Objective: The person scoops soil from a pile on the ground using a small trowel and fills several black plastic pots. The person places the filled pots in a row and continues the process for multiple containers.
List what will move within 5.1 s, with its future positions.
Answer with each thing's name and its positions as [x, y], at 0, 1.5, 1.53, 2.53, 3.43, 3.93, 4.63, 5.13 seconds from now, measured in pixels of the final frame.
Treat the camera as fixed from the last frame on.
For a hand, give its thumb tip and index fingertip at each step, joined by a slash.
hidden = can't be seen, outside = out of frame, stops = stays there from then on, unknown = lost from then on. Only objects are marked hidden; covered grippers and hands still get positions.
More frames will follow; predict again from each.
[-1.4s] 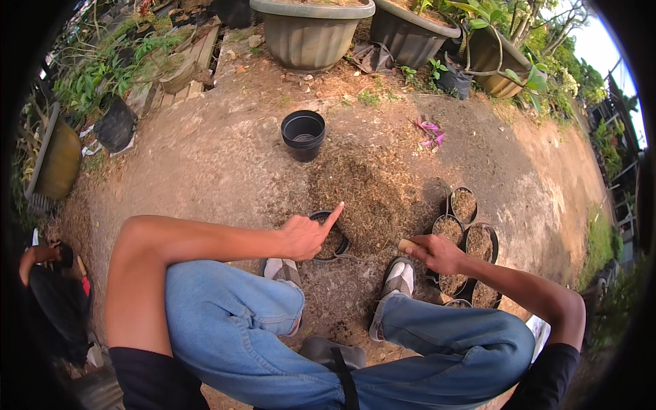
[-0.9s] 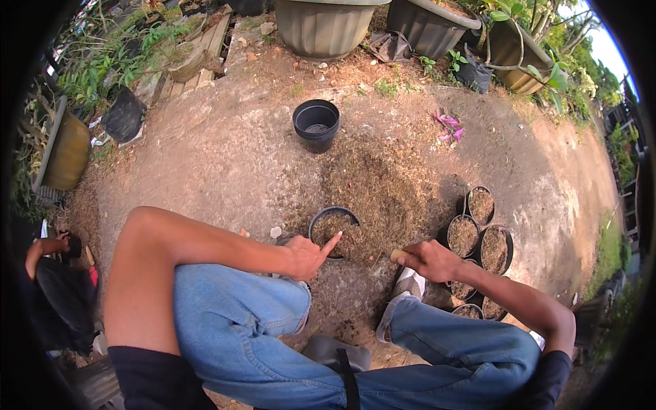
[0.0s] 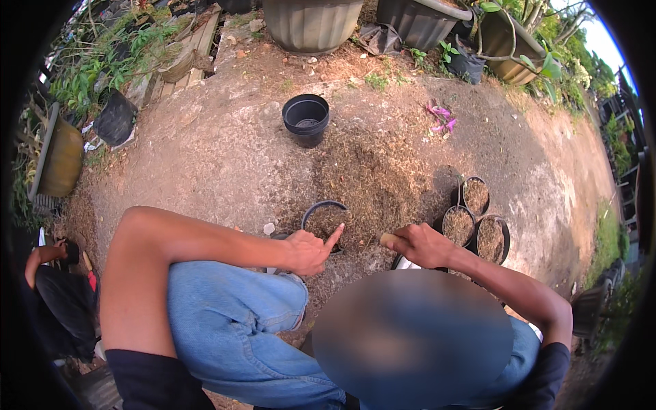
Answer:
small trowel with wooden handle: [377, 238] [372, 242] [374, 243] [380, 235] [417, 216] [389, 269] [386, 225] [398, 232]
left hand: [320, 268]/[335, 224] [313, 277]/[340, 235] [312, 276]/[339, 234] [318, 272]/[340, 232] [304, 248]/[308, 242] [312, 227]/[315, 215] [309, 237]/[309, 231] [309, 234]/[310, 227]
right hand: [389, 242]/[398, 244] [380, 245]/[398, 252] [381, 245]/[399, 252] [389, 233]/[410, 236] [430, 214]/[451, 218] [414, 285]/[419, 288] [389, 231]/[396, 241] [403, 238]/[408, 246]

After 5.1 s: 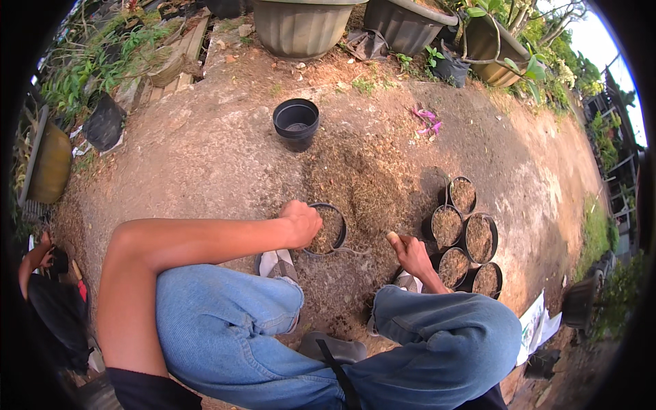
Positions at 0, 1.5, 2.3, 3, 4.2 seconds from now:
small trowel with wooden handle: [388, 232] [386, 245] [383, 246] [370, 239] [377, 232]
left hand: [301, 236]/[302, 230] [315, 273]/[345, 234] [315, 273]/[344, 235] [310, 267]/[336, 225] [323, 271]/[351, 230]
right hand: [394, 237]/[399, 245] [398, 248]/[409, 251] [394, 249]/[413, 254] [377, 240]/[397, 245] [387, 232]/[423, 233]

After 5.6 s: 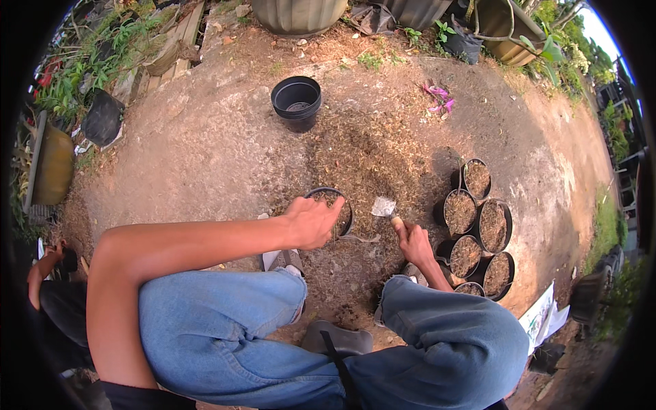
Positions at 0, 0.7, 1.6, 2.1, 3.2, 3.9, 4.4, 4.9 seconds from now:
small trowel with wooden handle: [392, 216] [389, 206] [392, 206] [398, 211] [405, 236] stops
left hand: [325, 234]/[334, 200] [325, 225]/[338, 188] [325, 226]/[333, 188] [324, 224]/[335, 186] [312, 245]/[350, 216] [316, 235]/[354, 220] [316, 236]/[352, 217] [320, 241]/[349, 220]
right hand: [398, 226]/[402, 232] [394, 215]/[397, 221] [399, 217]/[403, 223] [406, 219]/[412, 228] [422, 240]/[427, 240] [423, 240]/[426, 239] [422, 239]/[431, 241] [424, 239]/[431, 240]

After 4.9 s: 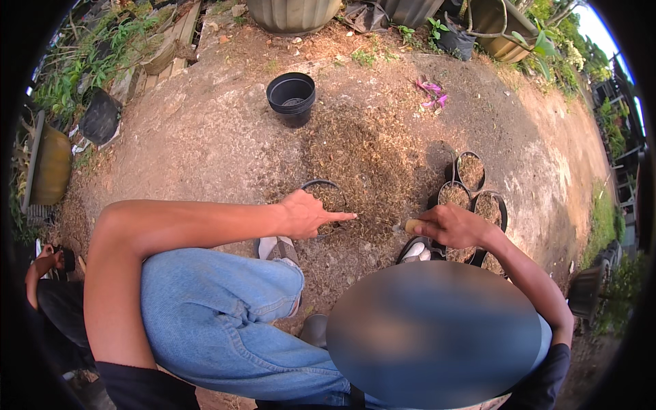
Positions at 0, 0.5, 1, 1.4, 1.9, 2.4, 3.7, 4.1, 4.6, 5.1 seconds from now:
small trowel with wooden handle: [400, 225] [396, 225] [395, 224] [392, 224] [394, 224] [392, 226] [355, 223] [361, 224] [416, 232] [356, 194]
left hand: [313, 234]/[342, 213] [312, 237]/[348, 214] [309, 246]/[338, 208] [308, 246]/[341, 210] [310, 242]/[337, 209] [311, 237]/[341, 215] [290, 244]/[315, 210] [301, 237]/[312, 215] [276, 214]/[281, 169] [315, 238]/[292, 175]
right hand: [417, 228]/[424, 230] [413, 227]/[423, 231] [411, 227]/[420, 228] [409, 226]/[417, 225] [408, 225]/[415, 224] [405, 229]/[411, 226] [367, 218]/[380, 231] [377, 216]/[386, 230] [425, 242]/[431, 249] [360, 198]/[364, 202]

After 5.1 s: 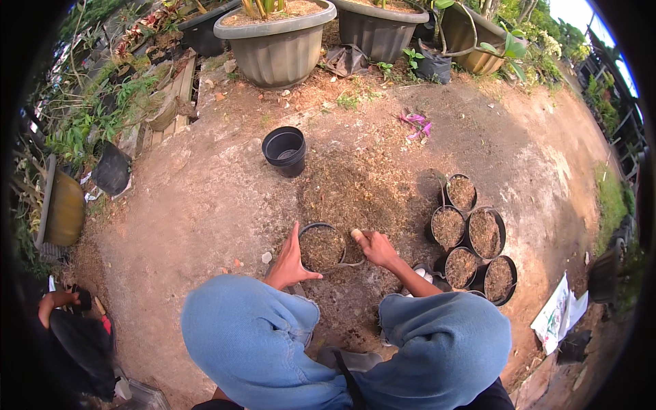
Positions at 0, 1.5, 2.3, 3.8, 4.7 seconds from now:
black plastic pot with soil: [321, 247] [426, 141] [437, 165] stops
left hand: [321, 276]/[294, 221] [406, 163]/[409, 128] [421, 183]/[415, 148] [269, 151]/[265, 148] [262, 142]/[257, 139]
right hand: [358, 236]/[364, 238] [454, 153]/[443, 151] [454, 169]/[451, 168] [301, 140]/[310, 138] [299, 134]/[306, 128]

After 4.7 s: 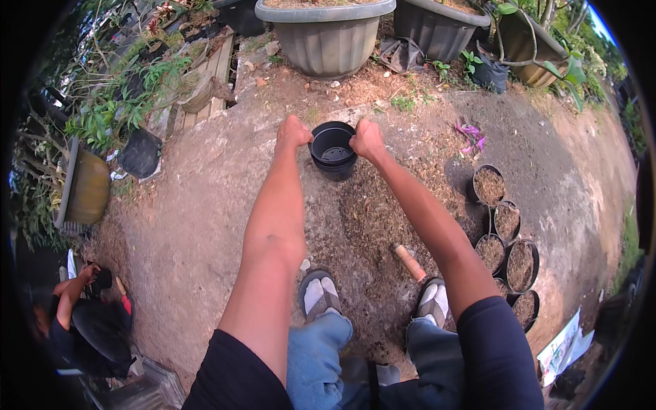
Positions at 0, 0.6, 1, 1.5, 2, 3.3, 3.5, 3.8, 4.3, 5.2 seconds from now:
small trowel with wooden handle: [401, 252] [401, 252] [398, 250] [399, 245] [400, 248] [394, 279] [385, 276] [380, 272] [364, 230] [360, 274]
empty black plastic pot: [333, 147] [358, 193] [348, 272] [354, 270] [336, 260] [307, 237] [304, 235] [303, 231] [300, 232] [287, 215]
left hand: [309, 140]/[304, 136] [340, 165]/[342, 158] [329, 255]/[329, 249] [337, 256]/[336, 247] [321, 242]/[322, 235] [295, 220]/[297, 213] [293, 219]/[294, 209] [292, 216]/[292, 207] [288, 216]/[289, 206] [276, 196]/[277, 188]
right hand: [351, 137]/[359, 131] [403, 201]/[410, 198] [399, 265]/[408, 273] [395, 250]/[405, 258] [416, 249]/[429, 266] [406, 281]/[419, 279] [392, 281]/[407, 280] [385, 275]/[402, 279] [372, 233]/[381, 253] [367, 274]/[386, 282]

